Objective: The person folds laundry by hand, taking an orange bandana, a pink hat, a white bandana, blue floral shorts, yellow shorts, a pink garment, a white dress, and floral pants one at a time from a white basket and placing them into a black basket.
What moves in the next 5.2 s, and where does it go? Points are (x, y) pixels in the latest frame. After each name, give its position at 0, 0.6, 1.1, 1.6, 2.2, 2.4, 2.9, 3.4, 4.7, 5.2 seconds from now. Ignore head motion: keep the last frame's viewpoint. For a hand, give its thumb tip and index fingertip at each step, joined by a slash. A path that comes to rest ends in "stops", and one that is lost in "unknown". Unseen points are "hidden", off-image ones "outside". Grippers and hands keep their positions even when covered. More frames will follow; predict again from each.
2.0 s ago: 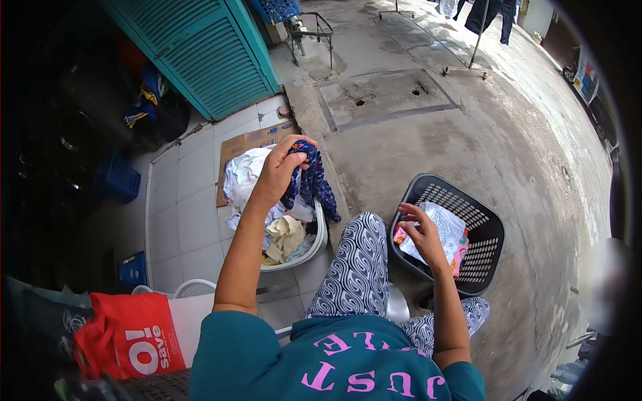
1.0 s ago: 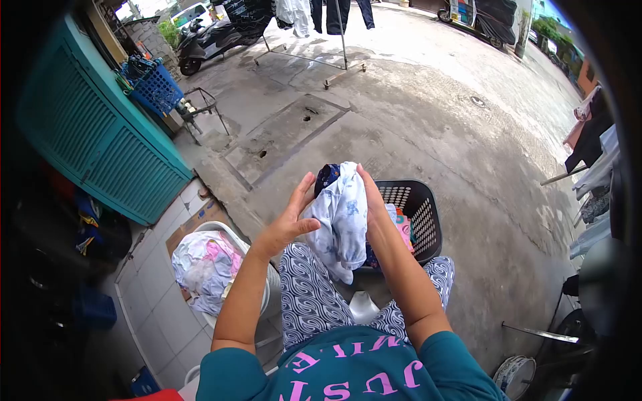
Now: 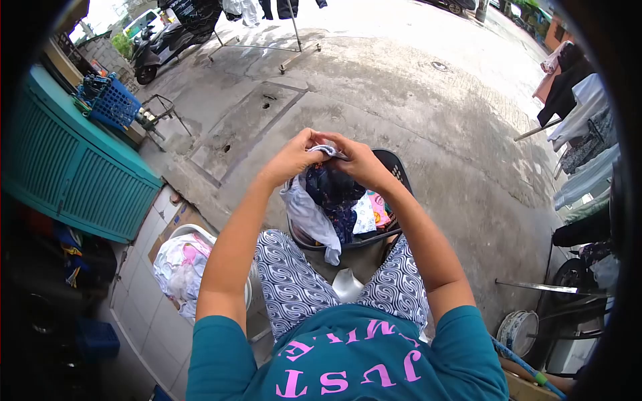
navy floral pants: (334, 192) (329, 159) (371, 149) (431, 238) (410, 259) stops
white pants with pale blue print: (306, 213) (276, 161) (284, 156) (298, 151) (335, 175) (336, 154) (306, 148) (312, 139) (346, 194) (355, 210)
left hand: (325, 156)/(324, 141) (279, 119)/(283, 99) (268, 130)/(272, 119) (257, 119)/(260, 118) (301, 154)/(311, 142) (282, 140)/(305, 125) (304, 115)/(292, 99) (279, 82)/(292, 58) (333, 263)/(335, 247) (357, 274)/(364, 261)
right hand: (332, 164)/(321, 134) (348, 122)/(337, 118) (405, 97)/(395, 93) (462, 239)/(454, 240) (346, 127)/(343, 125) (347, 111)/(348, 111) (310, 151)/(306, 137) (349, 192)/(339, 202) (347, 189)/(342, 175) (381, 231)/(379, 220)

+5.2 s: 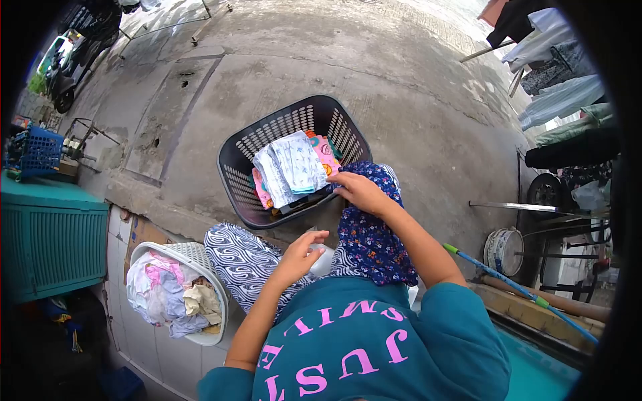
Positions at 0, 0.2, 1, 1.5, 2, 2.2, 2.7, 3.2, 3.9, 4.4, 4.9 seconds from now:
navy floral pants: (373, 229) (373, 229) (358, 161) (254, 126) (241, 133) (241, 138) (234, 105) (253, 98) (288, 58) (331, 60) (312, 235)
left hand: (323, 250)/(325, 232) (357, 266)/(363, 249) (298, 154)/(327, 136) (195, 118)/(198, 110) (161, 132)/(148, 124) (152, 139)/(142, 123) (172, 44)/(152, 19) (159, 9)/outside (308, 210)/(266, 146) (266, 209)/(255, 200) (228, 287)/(228, 276)
right hand: (336, 192)/(330, 180) (417, 208)/(415, 200) (407, 139)/(398, 137) (303, 80)/(291, 75) (297, 74)/(296, 61) (308, 75)/(304, 63) (197, 23)/(206, 15) (177, 30)/outside unknown

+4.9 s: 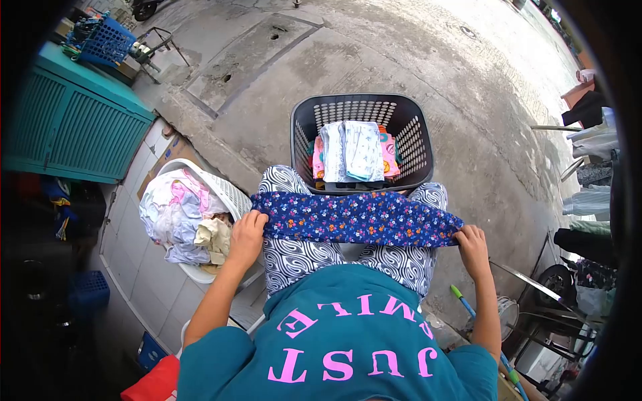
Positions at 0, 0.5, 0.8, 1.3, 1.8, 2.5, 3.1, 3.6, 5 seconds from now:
navy floral pants: (356, 218) (353, 221) (355, 218) (351, 158) (369, 133) (378, 157) stops
pale yellow shorts: (214, 237) (214, 237) (214, 237) (214, 237) (214, 237) (214, 237) (218, 237) (176, 194) (319, 120)
left hand: (258, 230)/(265, 220) (260, 210)/(258, 209) (254, 190)/(259, 182) (359, 173)/(351, 157) (284, 160)/(284, 146) (244, 203)/(242, 197) (208, 230)/(207, 224) (123, 200)/(128, 197) (291, 133)/(305, 120)
right hand: (460, 242)/(458, 236) (449, 230)/(442, 229) (465, 206)/(463, 195) (353, 167)/(360, 153) (381, 121)/(375, 107) (372, 198)/(373, 190) (376, 175)/(377, 174) (281, 163)/(274, 156) (388, 137)/(369, 122)

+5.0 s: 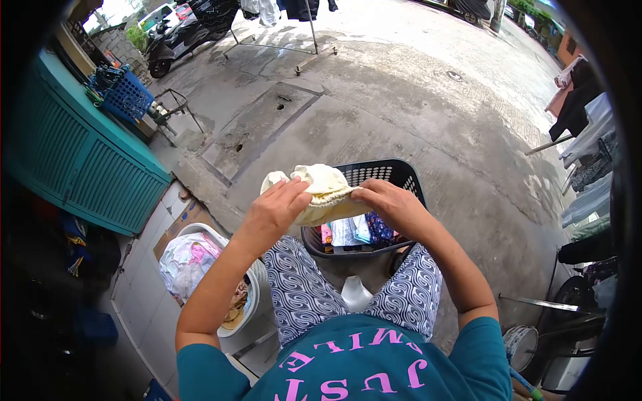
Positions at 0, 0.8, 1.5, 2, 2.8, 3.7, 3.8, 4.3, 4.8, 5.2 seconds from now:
pale yellow shorts: (319, 195) (339, 217) (341, 256) (328, 209) (347, 195) (335, 217) stops
left hand: (297, 208)/(307, 198) (291, 216)/(292, 208) (282, 223)/(292, 203) (285, 215)/(288, 203) (339, 192)/(338, 168) (239, 254)/(237, 245) (231, 259)/(230, 251) (212, 291)/(210, 286) (213, 273)/(201, 270) (221, 257)/(216, 251)
right hand: (374, 205)/(356, 196) (374, 198)/(383, 191) (378, 214)/(370, 204) (374, 201)/(374, 193) (353, 198)/(339, 163) (338, 252)/(346, 249) (337, 253)/(345, 253) (340, 251)/(345, 251) stops

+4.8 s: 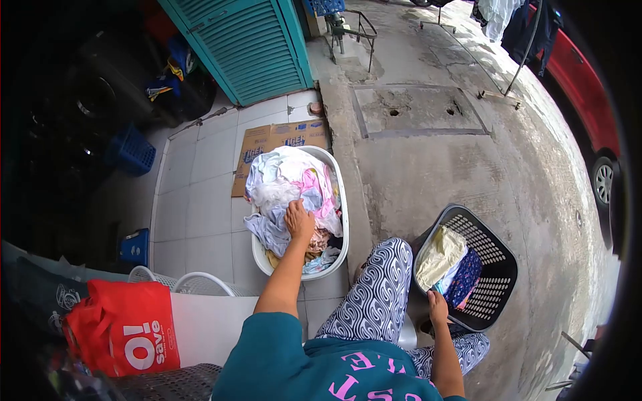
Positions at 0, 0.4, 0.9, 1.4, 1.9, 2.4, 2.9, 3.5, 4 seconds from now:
pink and white sleeveless top: (315, 192) (314, 185) (332, 177) (497, 212) (395, 282) (410, 282) (481, 270) (498, 308) (474, 302)
light lavender-blue garment: (274, 226) (292, 224) stops
left hand: (310, 213)/(301, 200) (327, 203)/(325, 193) (328, 145)/(331, 137) (402, 91)/outside (310, 216)/(313, 197) (377, 319)/(379, 309) (397, 198)/(394, 194) (448, 224)/(451, 206) (488, 304)/(500, 291)
right hand: (431, 292)/(431, 294) (431, 292)/(431, 294) (449, 273)/(448, 268) (454, 237)/(431, 236) (458, 288)/(436, 277) (453, 285)/(437, 280) (539, 256)/(538, 245) (480, 385)/(482, 380) (506, 289)/(500, 282)

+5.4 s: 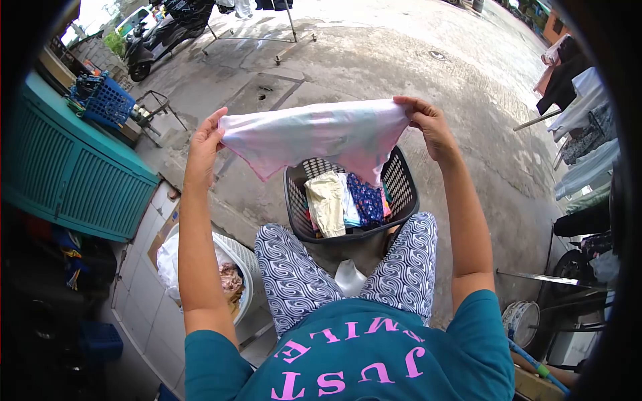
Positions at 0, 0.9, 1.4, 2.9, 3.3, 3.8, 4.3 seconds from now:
pink and white sleeveless top: (316, 135) (323, 144) (353, 167) (365, 199) stops
light lavender-blue garment: (201, 287) (201, 287) (201, 287) (201, 287) (201, 287) (198, 286) (191, 234)
left hand: (224, 128)/(223, 110) (79, 180)/(90, 154) (339, 83)/(327, 69) (329, 250)/(332, 242) (270, 255)/(252, 244) (212, 285)/(205, 283) (175, 220)/(185, 212)
right hand: (409, 116)/(396, 103) (551, 145)/(543, 119) (369, 40)/(330, 35) (395, 215)/(396, 212) (396, 220)/(397, 218) (391, 208)/(390, 205) (282, 276)/(262, 235)

